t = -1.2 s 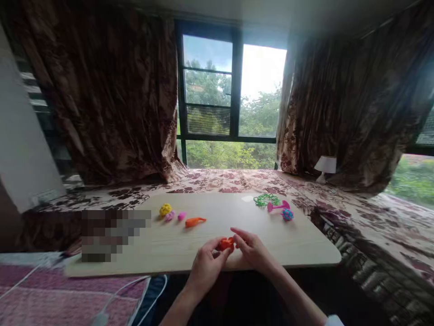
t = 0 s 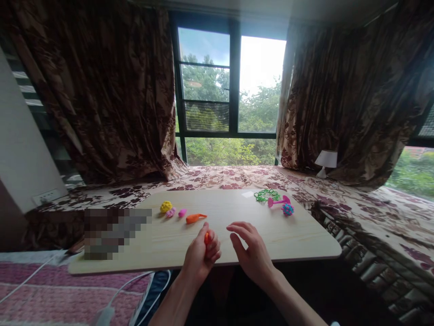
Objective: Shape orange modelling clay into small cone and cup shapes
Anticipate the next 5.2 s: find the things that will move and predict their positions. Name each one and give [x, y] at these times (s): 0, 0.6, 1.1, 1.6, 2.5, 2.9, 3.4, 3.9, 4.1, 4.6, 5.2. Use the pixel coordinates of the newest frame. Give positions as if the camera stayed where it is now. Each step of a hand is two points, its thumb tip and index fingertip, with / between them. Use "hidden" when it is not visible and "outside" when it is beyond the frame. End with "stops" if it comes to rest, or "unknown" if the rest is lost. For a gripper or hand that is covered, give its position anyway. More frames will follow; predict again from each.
orange clay lump: [207, 238] hidden hidden hidden hidden hidden hidden hidden [227, 226] hidden hidden
left hand: [213, 227]/[214, 239] [213, 229]/[226, 219] [208, 234]/[218, 220] [202, 228]/[212, 213] unknown
right hand: [233, 235]/[225, 228] [201, 238]/[202, 215] [203, 242]/[198, 223] [194, 254]/[194, 221] [176, 287]/[179, 235] [190, 253]/[193, 218] [202, 245]/[199, 217] [212, 233]/[205, 219] [226, 210]/[218, 206] [228, 239]/[224, 237] [223, 253]/[223, 235]

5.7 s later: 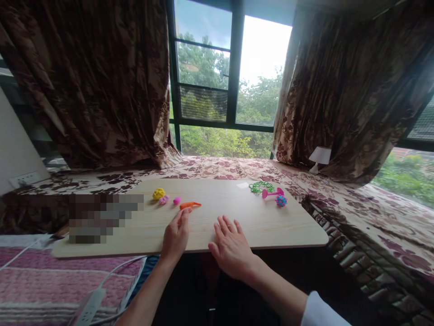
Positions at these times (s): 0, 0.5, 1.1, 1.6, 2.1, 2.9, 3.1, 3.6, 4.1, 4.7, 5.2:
orange clay lump: hidden [226, 221] [226, 228] [225, 230] [225, 228] [223, 220] [222, 227] [225, 222] [221, 234] [223, 234] [223, 229]
left hand: [187, 214]/[193, 209] [215, 222]/[216, 212] [217, 226]/[223, 217] [210, 223]/[215, 212] [212, 223]/[218, 215] [213, 224]/[219, 215] [214, 223]/[219, 214] [220, 224]/[222, 222] [213, 219]/[216, 214] stops

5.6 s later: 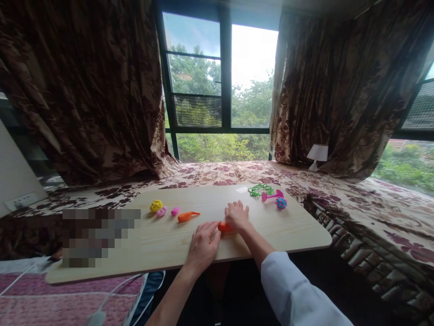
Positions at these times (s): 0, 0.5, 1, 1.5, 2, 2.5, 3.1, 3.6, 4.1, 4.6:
orange clay lump: [224, 226] [222, 231] [223, 230] [224, 223] [228, 229] [218, 220] [228, 230] [233, 239] [232, 240] [230, 241]
left hand: [219, 231]/[222, 222] [212, 231]/[217, 222] [211, 229]/[215, 221] [211, 228]/[215, 220] [225, 229]/[229, 225] [214, 227]/[220, 221] [228, 236]/[230, 227] [217, 235]/[223, 223] [206, 231]/[210, 222] [207, 231]/[212, 225]
right hand: [229, 206]/[229, 205] [225, 256]/[225, 231] [221, 259]/[225, 226] [225, 239]/[228, 218] [237, 231]/[235, 217] [247, 228]/[241, 222] [236, 232]/[233, 225] [234, 263]/[235, 232] [229, 284]/[235, 234] [233, 299]/[233, 235]

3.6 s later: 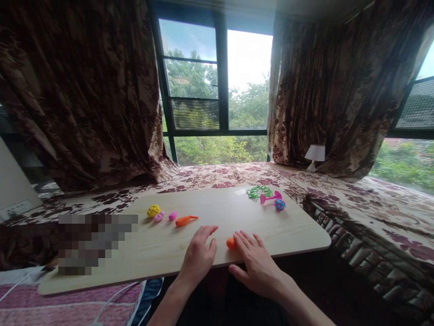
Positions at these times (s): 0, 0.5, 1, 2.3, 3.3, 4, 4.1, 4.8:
orange clay lump: [231, 243] [230, 244] [228, 244] [226, 238] [231, 249] [221, 227] [222, 229] [218, 233]
left hand: [215, 238]/[220, 227] [204, 235]/[208, 226] [205, 236]/[210, 229] [205, 235]/[210, 230] [229, 243]/[237, 239] [218, 230]/[222, 223] [219, 234]/[222, 225] [219, 240]/[221, 232]
right hand: [232, 267]/[233, 235] [228, 289]/[233, 237] [232, 304]/[231, 239] [233, 297]/[229, 234] [242, 318]/[233, 249] [233, 229]/[229, 222] [225, 226]/[221, 223] [226, 229]/[221, 225]

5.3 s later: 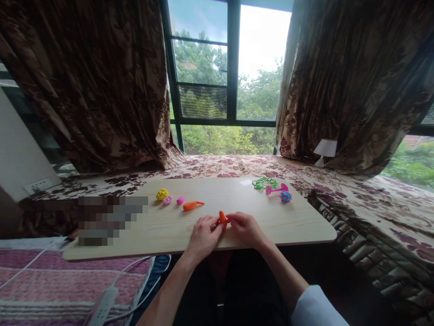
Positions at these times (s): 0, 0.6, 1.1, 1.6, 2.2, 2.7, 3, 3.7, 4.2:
right hand: [232, 221]/[224, 218] [231, 222]/[224, 219] [229, 224]/[222, 220] [232, 226]/[224, 227] [228, 237]/[223, 224] [225, 241]/[224, 224] [224, 247]/[224, 226] [222, 249]/[224, 225] [223, 246]/[225, 220]

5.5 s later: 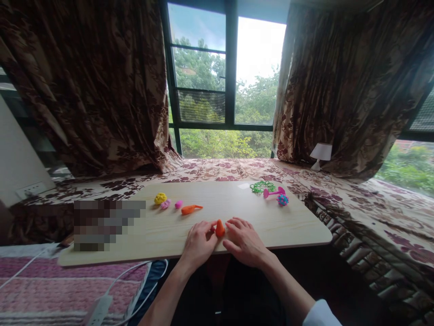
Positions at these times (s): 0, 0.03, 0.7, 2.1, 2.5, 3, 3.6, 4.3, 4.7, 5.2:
left hand: [219, 232]/[221, 226] [219, 232]/[221, 226] [223, 232]/[221, 229] [217, 237]/[223, 231] [220, 241]/[223, 227] [225, 231]/[226, 228] [224, 230]/[225, 228] [224, 230]/[226, 227] [223, 239]/[224, 225] [223, 237]/[223, 227]
right hand: [227, 243]/[224, 227] [227, 244]/[224, 228] [226, 236]/[225, 224] [226, 227]/[222, 232] [226, 227]/[222, 231] [230, 220]/[222, 221] [225, 226]/[221, 220] [225, 221]/[220, 222] stops

